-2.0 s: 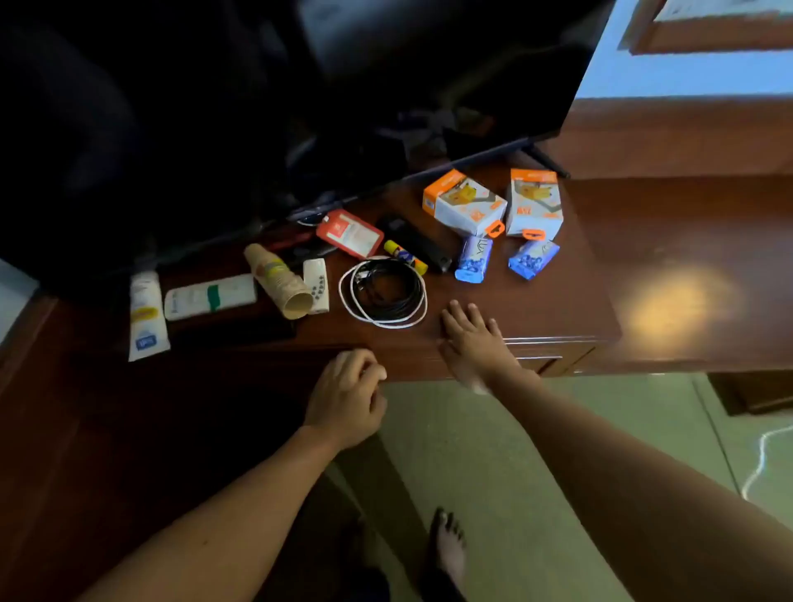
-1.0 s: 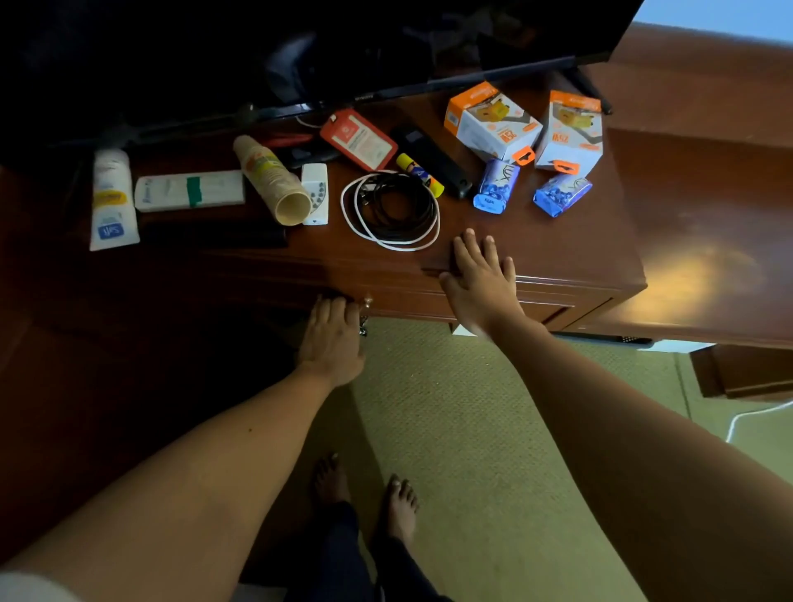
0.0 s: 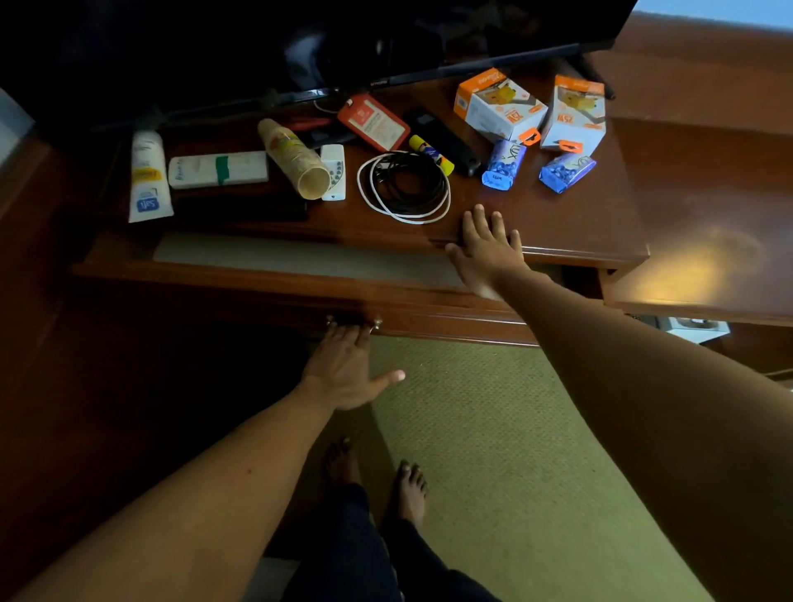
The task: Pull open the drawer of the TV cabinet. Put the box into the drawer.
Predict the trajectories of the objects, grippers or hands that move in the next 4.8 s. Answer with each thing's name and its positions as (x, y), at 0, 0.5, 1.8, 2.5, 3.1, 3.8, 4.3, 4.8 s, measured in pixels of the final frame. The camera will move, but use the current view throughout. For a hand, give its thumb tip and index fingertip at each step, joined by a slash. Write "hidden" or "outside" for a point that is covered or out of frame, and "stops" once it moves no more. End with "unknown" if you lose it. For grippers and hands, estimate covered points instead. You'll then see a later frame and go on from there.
wooden drawer: (347, 285) (338, 323) (336, 371) (380, 363) stops
orange and white charger box: (501, 107) (501, 107) (501, 107) (501, 107) (501, 107) (539, 60) (540, 127) (512, 298)
orange and white charger box: (576, 115) (576, 115) (576, 115) (576, 115) (576, 115) (608, 88) (619, 154) (587, 323)
left hand: (403, 372)/(364, 322) (397, 447)/(359, 386) (404, 464)/(397, 433) (461, 164)/(469, 135) (502, 119)/(543, 65) (533, 97)/(533, 15) (585, 123)/(508, 77) (558, 297)/(483, 248)
right hand: (449, 242)/(468, 211) (448, 250)/(469, 219) (448, 313)/(452, 293) (545, 180)/(542, 176) (607, 130)/(572, 71) (589, 96)/(617, 61) (614, 103)/(656, 134) (583, 287)/(619, 309)

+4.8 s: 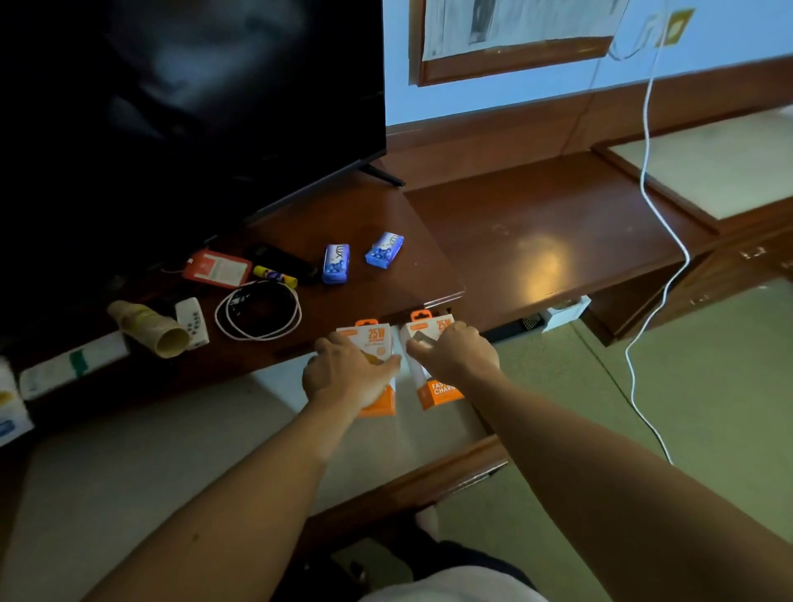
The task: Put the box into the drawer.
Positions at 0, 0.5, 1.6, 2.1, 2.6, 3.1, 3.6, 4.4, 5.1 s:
orange and white charger box: (367, 370) (368, 430) (418, 433) stops
orange and white charger box: (436, 361) (433, 416) (457, 413) stops
blue Lux soap bar: (336, 263) (336, 263) (336, 263) (336, 263) (334, 255) (354, 260) (374, 309) (376, 368) (382, 370)
blue Lux soap bar: (384, 249) (384, 249) (384, 249) (384, 249) (383, 249) (385, 261) (407, 310) (418, 354) (416, 361)
left hand: (398, 355)/(333, 339) (399, 420)/(336, 384) (415, 434)/(399, 389) (402, 367)/(388, 341) (359, 263)/(342, 248) (358, 263)/(351, 247) (373, 320)/(373, 303) (377, 379)/(379, 357) (373, 368)/(369, 358)
right hand: (415, 339)/(455, 340) (413, 402)/(443, 367) (437, 410)/(432, 377) (425, 363)/(422, 348) (398, 272)/(379, 241) (401, 271)/(380, 242) (421, 322)/(407, 295) (429, 361)/(410, 344) (420, 354)/(414, 353)

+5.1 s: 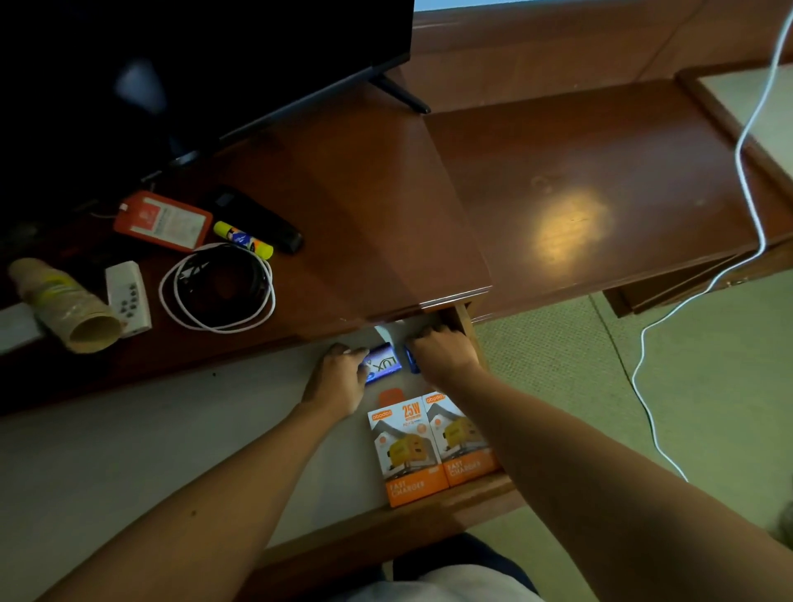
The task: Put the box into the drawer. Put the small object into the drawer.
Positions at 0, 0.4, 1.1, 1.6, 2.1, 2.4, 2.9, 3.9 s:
blue Lux soap bar: (375, 364) (387, 371) stops
blue Lux soap bar: (418, 357) (421, 364) (430, 362) (436, 361) stops
black oblong case: (255, 220) (255, 220) (255, 220) (255, 220) (255, 220) (255, 220) (253, 220) (294, 204)
left hand: (364, 364)/(361, 347) (374, 368)/(374, 350) (368, 365)/(359, 342) (265, 385)/(263, 359) (202, 286)/(201, 271) (246, 237)/(208, 219) (271, 247)/(216, 209) (277, 228)/(263, 206)
right hand: (424, 353)/(416, 347) (430, 360)/(421, 357) (415, 364)/(408, 342) (320, 374)/(319, 361) (280, 280)/(280, 278) (270, 205)/(272, 211) (248, 214)/(253, 194) (296, 220)/(304, 202)

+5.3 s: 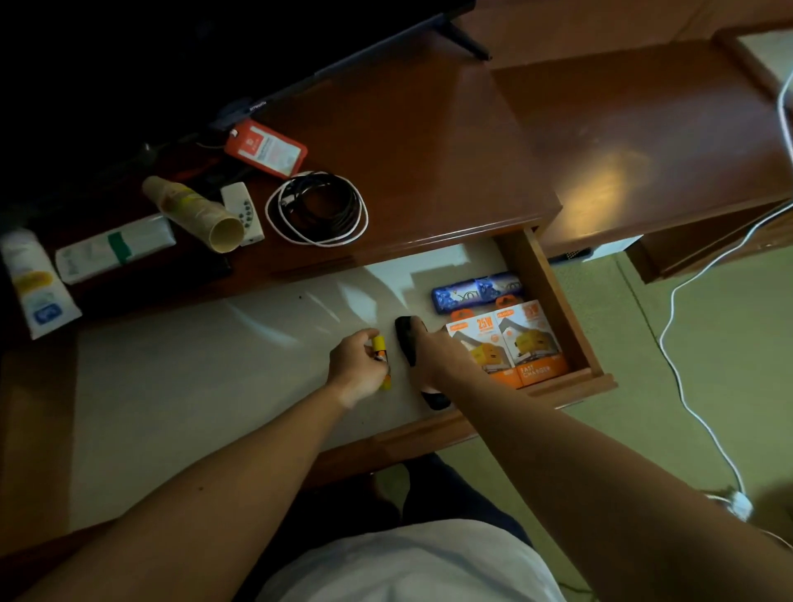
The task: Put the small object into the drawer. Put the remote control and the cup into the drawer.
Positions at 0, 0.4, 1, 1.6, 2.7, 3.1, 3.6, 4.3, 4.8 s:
yellow glue stick: (380, 360) (380, 368) (408, 382) (420, 387) (423, 389) (428, 394) stops
black oblong case: (420, 361) (418, 365) (433, 370) (440, 367) (433, 361) (424, 361) stops
small white remote control: (243, 213) (243, 213) (243, 213) (243, 213) (243, 213) (243, 213) (243, 213) (242, 212) (236, 197)
left hand: (384, 361)/(375, 328) (379, 368)/(373, 338) (402, 367)/(405, 356) (413, 374)/(418, 367) (413, 375)/(408, 368) (322, 333)/(320, 313) (198, 277)/(191, 248) (200, 283)/(190, 247) (192, 284)/(187, 249)
right hand: (416, 370)/(415, 312) (406, 360)/(409, 317) (416, 341)/(420, 319) (425, 338)/(422, 320) (430, 352)/(418, 321) (353, 308)/(342, 286) (245, 198)/(248, 197) (230, 201)/(236, 185) (198, 177)/(224, 164)

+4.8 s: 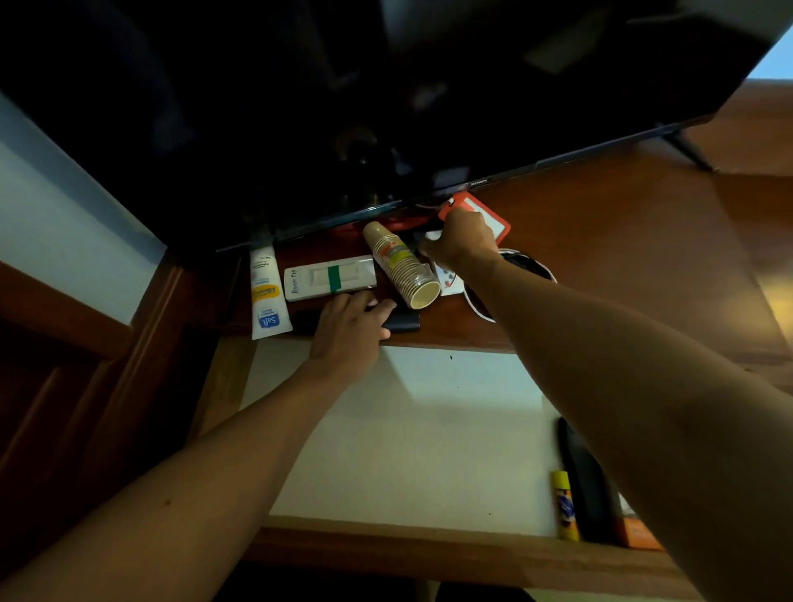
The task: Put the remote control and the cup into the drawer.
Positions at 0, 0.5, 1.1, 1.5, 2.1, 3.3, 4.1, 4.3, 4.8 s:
long black remote control: (357, 320) (391, 360) (472, 462) (484, 464) (493, 468) (517, 472) (518, 485) stops
small white remote control: (445, 263) (488, 316) (543, 462) (539, 482) (544, 496) (549, 504) stops
left hand: (384, 329)/(388, 297) (427, 357)/(416, 325) (501, 445)/(483, 421) (504, 436)/(482, 395) (512, 461)/(480, 396) (512, 455)/(494, 409) (356, 298)/(353, 266) (346, 294)/(350, 254) (360, 290)/(354, 252)
right hand: (421, 239)/(442, 231) (467, 279)/(489, 281) (526, 430)/(551, 426) (516, 456)/(531, 441) (530, 470)/(530, 446) (540, 464)/(530, 444) (396, 270)/(412, 239) (385, 270)/(401, 238) (397, 288)/(419, 253)

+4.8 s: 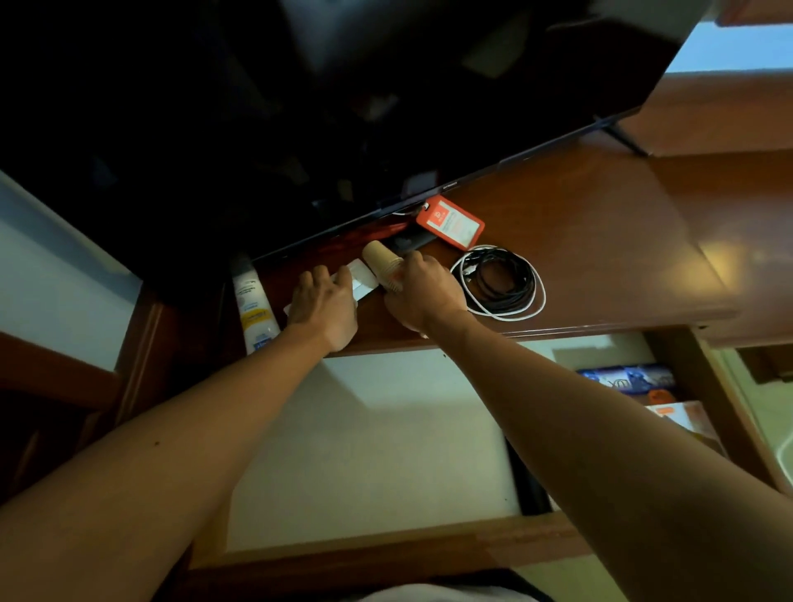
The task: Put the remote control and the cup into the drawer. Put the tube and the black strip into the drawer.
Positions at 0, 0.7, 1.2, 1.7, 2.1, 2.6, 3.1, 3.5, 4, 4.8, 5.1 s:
stack of paper cups: (396, 279) (494, 390) (498, 456) (501, 458) (507, 464) (505, 473) stops
flat white package with green band: (335, 292) (437, 400) (452, 452) (458, 461) (466, 474) stops
white tube with yellow and blue label: (256, 313) (256, 313) (256, 313) (256, 313) (256, 313) (256, 313) (256, 313) (254, 308) (326, 301) (347, 297) (352, 307)
left hand: (352, 302)/(340, 266) (463, 400)/(431, 372) (474, 439)/(440, 403) (476, 451)/(450, 414) (481, 463)/(452, 414) (467, 438)/(451, 406) (340, 323)/(325, 302) (290, 311)/(249, 292) (345, 316)/(318, 282) (362, 308)/(340, 279) (368, 316)/(347, 288)
right hand: (390, 295)/(406, 259) (484, 399)/(500, 364) (484, 457)/(502, 428) (484, 435)/(484, 392) (492, 443)/(490, 407) (482, 416)/(487, 395) (395, 317)/(399, 307) (384, 280)/(380, 238) (380, 290)/(393, 277) (392, 298)/(422, 268) (405, 284)/(426, 262)

